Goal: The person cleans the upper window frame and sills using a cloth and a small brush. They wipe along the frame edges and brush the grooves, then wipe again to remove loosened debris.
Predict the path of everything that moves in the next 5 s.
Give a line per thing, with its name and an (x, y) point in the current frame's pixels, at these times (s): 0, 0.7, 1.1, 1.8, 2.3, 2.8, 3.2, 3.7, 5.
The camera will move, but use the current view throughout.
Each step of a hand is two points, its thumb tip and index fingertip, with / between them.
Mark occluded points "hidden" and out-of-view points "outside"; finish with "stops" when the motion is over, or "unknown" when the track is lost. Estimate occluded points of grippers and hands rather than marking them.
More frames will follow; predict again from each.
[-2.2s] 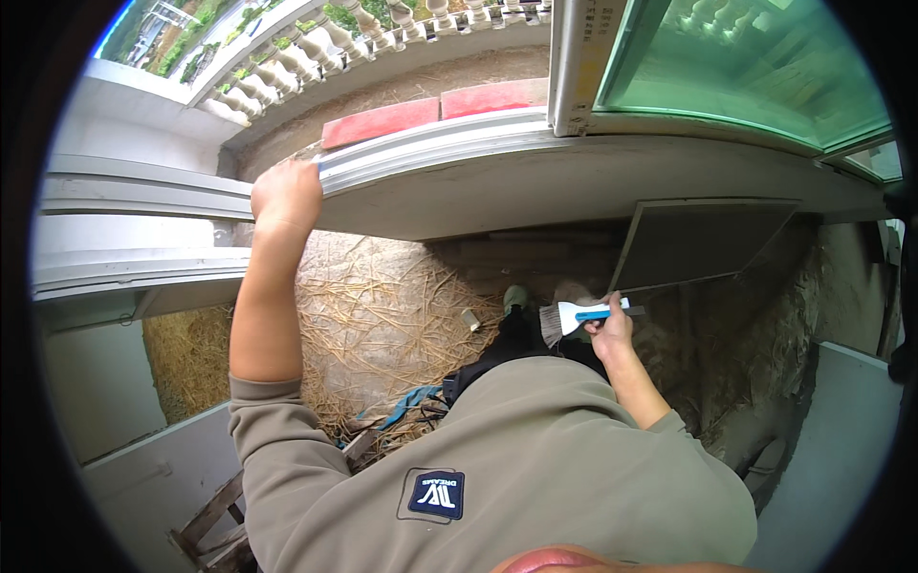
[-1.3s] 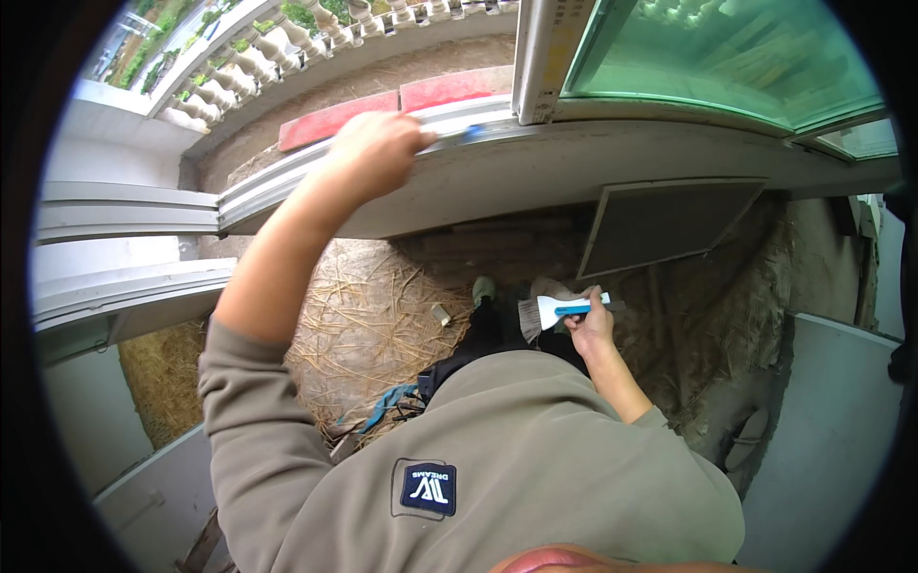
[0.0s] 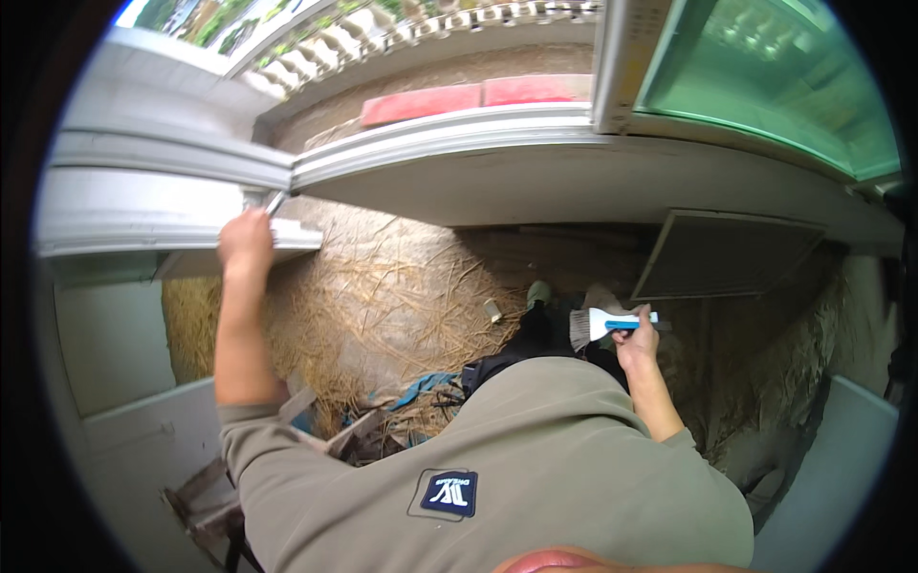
small blue-headed brush: (274, 205) (285, 205) (285, 192) (281, 212) (294, 190) (285, 191) (296, 190) (311, 188) (431, 122)
green-tinted sliding window sash: (746, 79) (746, 79) (746, 79) (746, 79) (746, 79) (746, 79) (746, 79) (746, 79) (459, 62)
left hand: (257, 229)/(260, 225) (273, 229)/(277, 228) (274, 219)/(280, 216) (269, 222)/(271, 221) (283, 221)/(288, 212) (275, 208)/(278, 204) (274, 206)/(275, 200) (291, 197)/(295, 190) (417, 116)/(369, 73)

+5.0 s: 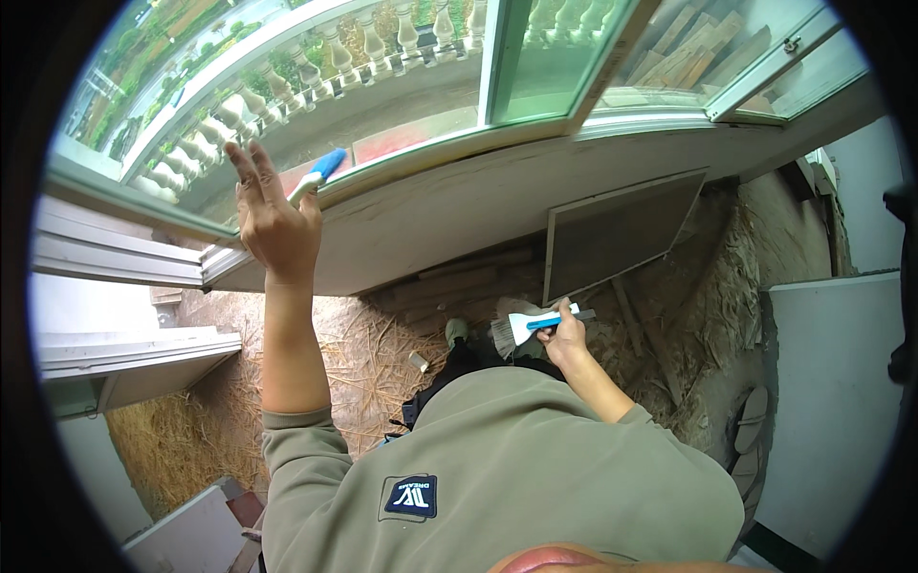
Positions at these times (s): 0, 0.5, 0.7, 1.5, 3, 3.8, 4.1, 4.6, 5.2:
small blue-headed brush: (314, 178) (234, 188) (219, 193) (491, 132) (609, 122) (605, 118) (550, 137) (580, 133) (604, 140)
wide white and blue brush: (531, 324) (533, 327) (539, 328) (595, 340) (628, 351) (621, 350) (617, 345) (616, 343) (638, 326)
green-tinted sliding window sash: (337, 93) (320, 91) (303, 84) (605, 7) stops
left hand: (301, 176)/(254, 138) (247, 178)/(181, 191) (232, 179)/(172, 194) (486, 146)/(470, 143) (597, 122)/(603, 126) (582, 121)/(592, 113) (524, 149)/(530, 150) (559, 159)/(565, 149) (580, 159)/(593, 155)
right hand: (565, 297)/(554, 308) (570, 302)/(557, 312) (575, 304)/(563, 314) (627, 323)/(617, 330) (660, 352)/(650, 352) (654, 356)/(644, 354) (652, 347)/(641, 347) (652, 344)/(641, 344) (675, 327)/(663, 327)

